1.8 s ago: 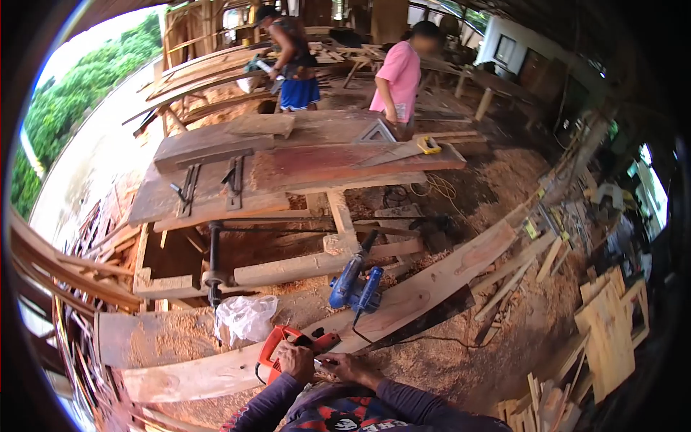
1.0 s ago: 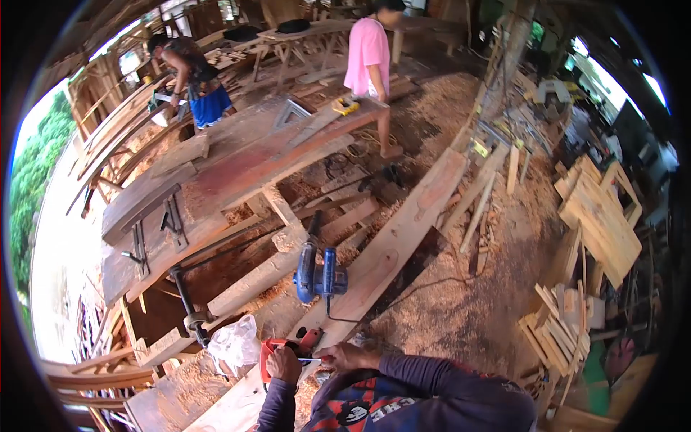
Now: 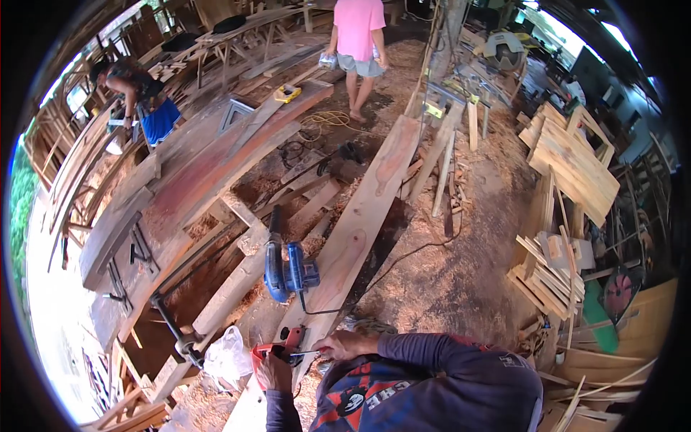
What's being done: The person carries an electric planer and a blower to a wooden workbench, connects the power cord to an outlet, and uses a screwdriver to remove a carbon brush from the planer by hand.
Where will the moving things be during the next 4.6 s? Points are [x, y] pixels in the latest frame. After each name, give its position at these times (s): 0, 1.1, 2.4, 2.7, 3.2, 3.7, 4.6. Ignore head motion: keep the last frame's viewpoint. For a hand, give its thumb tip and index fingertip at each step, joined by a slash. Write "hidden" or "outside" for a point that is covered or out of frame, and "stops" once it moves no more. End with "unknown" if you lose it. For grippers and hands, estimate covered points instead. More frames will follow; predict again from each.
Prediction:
orange-handled flathead screwdriver: [313, 351] [256, 368] [258, 375] [265, 370] [275, 374] [273, 361] [273, 368]
small carbon brush with spring: hidden [248, 384] [250, 383] [255, 379] [269, 388] stops
left hand: [282, 355]/[277, 359] [240, 390]/[240, 379] [245, 387]/[248, 378] [250, 385]/[256, 376] [265, 393]/[271, 388] [276, 397]/[280, 392] [268, 394]/[265, 388]
right hand: [325, 356]/[314, 349] [254, 386]/[246, 377] [254, 387]/[253, 383] [260, 381]/[256, 375] [275, 388]/[272, 385] [270, 375]/[270, 374] [271, 383]/[272, 379]

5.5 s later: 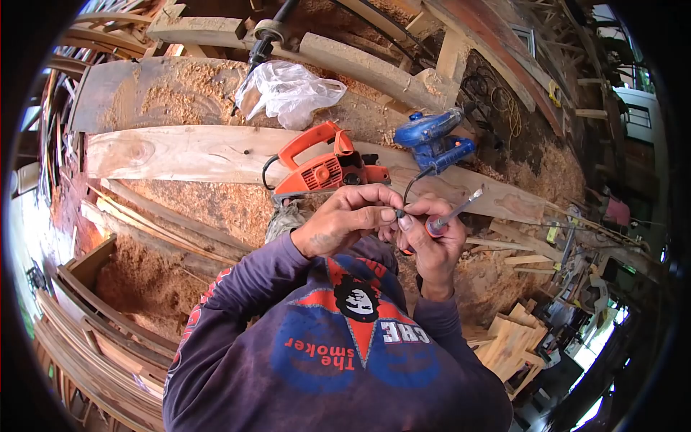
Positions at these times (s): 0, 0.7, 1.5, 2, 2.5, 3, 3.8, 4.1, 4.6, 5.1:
orange-handled flathead screwdriver: [442, 221] [432, 233] [424, 232] [419, 233] [415, 227] [386, 235] [321, 299] [287, 336] [308, 361] [435, 331]
small carbon brush with spring: [399, 214] [389, 222] [380, 221] [374, 219] [375, 218] hidden hidden hidden [301, 371] [426, 330]
left hand: [384, 215]/[399, 207] [379, 219]/[392, 213] [370, 221]/[381, 216] [363, 219]/[376, 213] [364, 220]/[371, 216] [355, 244]/[359, 242] [311, 332]/[316, 330] [303, 373]/[306, 372] [299, 379]/[300, 371] [418, 336]/[420, 326]
right hand: [405, 219]/[410, 208] [395, 229]/[401, 219] [386, 228]/[389, 219] [381, 228]/[385, 220] [383, 228]/[387, 219] [371, 243]/[372, 236] [318, 307]/[315, 306] [287, 342]/[285, 341] [303, 367]/[297, 363] [435, 342]/[431, 325]

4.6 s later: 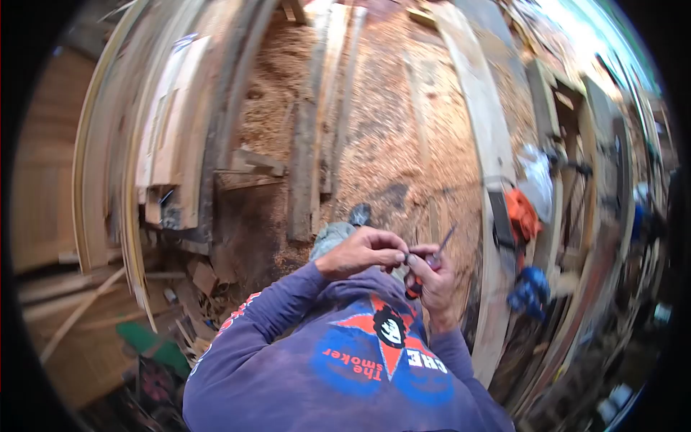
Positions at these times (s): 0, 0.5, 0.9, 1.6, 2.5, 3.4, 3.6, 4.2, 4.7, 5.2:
orange-handled flathead screwdriver: [432, 260] [482, 361] [496, 374] [495, 354] [481, 367] [477, 367] [478, 366] [480, 365] [477, 365] [497, 375]
small carbon brush with spring: [406, 257] [482, 354] [503, 363] [503, 344] [494, 357] [491, 356] stops
left hand: [401, 257]/[406, 256] [481, 349]/[483, 346] [505, 361]/[503, 360] [503, 348]/[503, 342] [495, 358]/[495, 354] [492, 355]/[491, 354] [491, 355]/[492, 354] [493, 352]/[490, 350] [486, 352]/[488, 351] [483, 358]/[491, 349]
right hand: [412, 258]/[412, 250] [474, 369]/[485, 355] [491, 381]/[500, 371] [488, 368]/[499, 355] [475, 381]/[482, 366] [469, 382]/[479, 363] [470, 380]/[482, 361] [472, 379]/[484, 360] [471, 376]/[483, 359] [494, 378]/[504, 364]

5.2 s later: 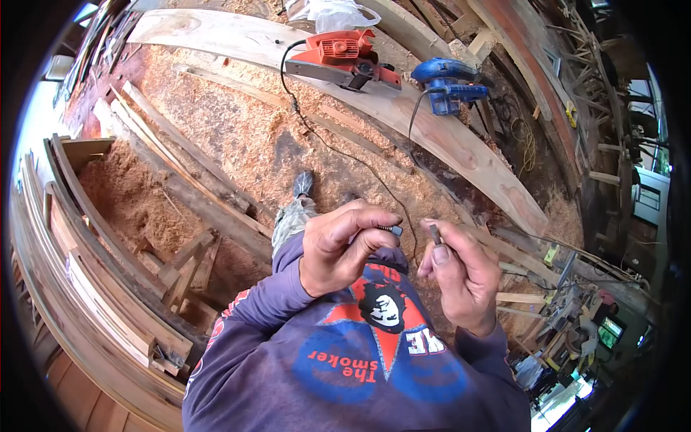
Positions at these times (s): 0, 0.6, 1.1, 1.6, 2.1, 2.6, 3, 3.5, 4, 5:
orange-handled flathead screwdriver: [436, 237] [399, 257] hidden hidden hidden hidden hidden hidden hidden hidden
small carbon brush with spring: [393, 230] [383, 248] [386, 236] [388, 236] [384, 236] [376, 233] [373, 229] [383, 233] [381, 230] [371, 246]
left hand: [389, 236]/[389, 217] [386, 262]/[382, 237] [385, 244]/[388, 223] [388, 246]/[391, 225] [386, 244]/[389, 223] [378, 239]/[378, 219] [376, 238]/[378, 218] [380, 243]/[384, 222] [373, 242]/[379, 221] [362, 255]/[367, 237]
right hand: [436, 245]/[430, 214] [394, 255]/[397, 233] [402, 242]/[400, 218] [408, 244]/[401, 214] [405, 244]/[399, 218] [394, 239]/[389, 209] [391, 243]/[387, 212] [399, 238]/[393, 209] [391, 250]/[395, 217] [385, 258]/[380, 240]

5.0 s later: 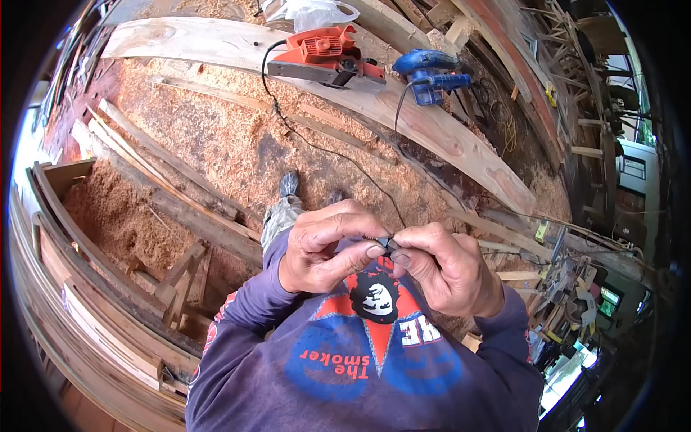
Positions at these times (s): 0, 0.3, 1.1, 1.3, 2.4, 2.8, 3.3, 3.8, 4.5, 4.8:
orange-handled flathead screwdriver: hidden hidden hidden hidden hidden [418, 219] [481, 278] [475, 358] [465, 397] [477, 390]
small carbon brush with spring: [387, 244] [387, 246] [393, 242] [396, 242] [397, 235] [373, 221] hidden hidden [477, 384] [489, 381]
left hand: [377, 254]/[380, 235] [379, 255]/[381, 239] [389, 250]/[394, 233] [392, 252]/[396, 235] [382, 244]/[387, 227] [362, 226]/[364, 211] [458, 267]/[467, 258] [477, 338]/[482, 340] [478, 382]/[481, 383] [491, 379]/[494, 382]
right hand: [402, 254]/[396, 237] [408, 254]/[395, 243] [411, 256]/[400, 245] [408, 257]/[404, 245] [404, 244]/[412, 232] [415, 231]/[418, 218] [480, 267]/[469, 263] [482, 349]/[477, 347] [473, 386]/[476, 388] [484, 380]/[486, 381]

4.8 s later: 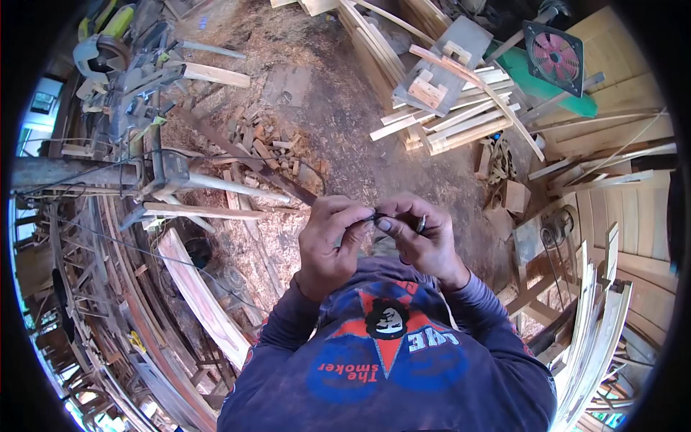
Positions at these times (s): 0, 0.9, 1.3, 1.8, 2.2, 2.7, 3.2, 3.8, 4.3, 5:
orange-handled flathead screwdriver: [421, 224] [443, 158] [447, 160] [424, 157] [389, 154] [314, 187] [289, 209] [274, 240] [273, 269] [283, 281]
small carbon brush with spring: [375, 216] [398, 147] [405, 155] [383, 166] [328, 164] [280, 215] [258, 236] [246, 261] [250, 284] [255, 291]
left hand: [366, 222]/[365, 210] [389, 155]/[391, 141] [397, 162]/[400, 149] [376, 171]/[377, 159] [329, 170]/[324, 160] [284, 229]/[275, 215] [265, 247]/[242, 239] [255, 268]/[244, 259] [257, 289]/[243, 285] [266, 299]/[247, 295]
right hand: [383, 228]/[380, 207] [411, 155]/[407, 142] [414, 161]/[414, 151] [390, 168]/[388, 160] [356, 172]/[348, 156] [294, 207]/[278, 203] [270, 222]/[255, 224] [258, 254]/[242, 254] [255, 269]/[238, 273] [264, 277]/[246, 287]

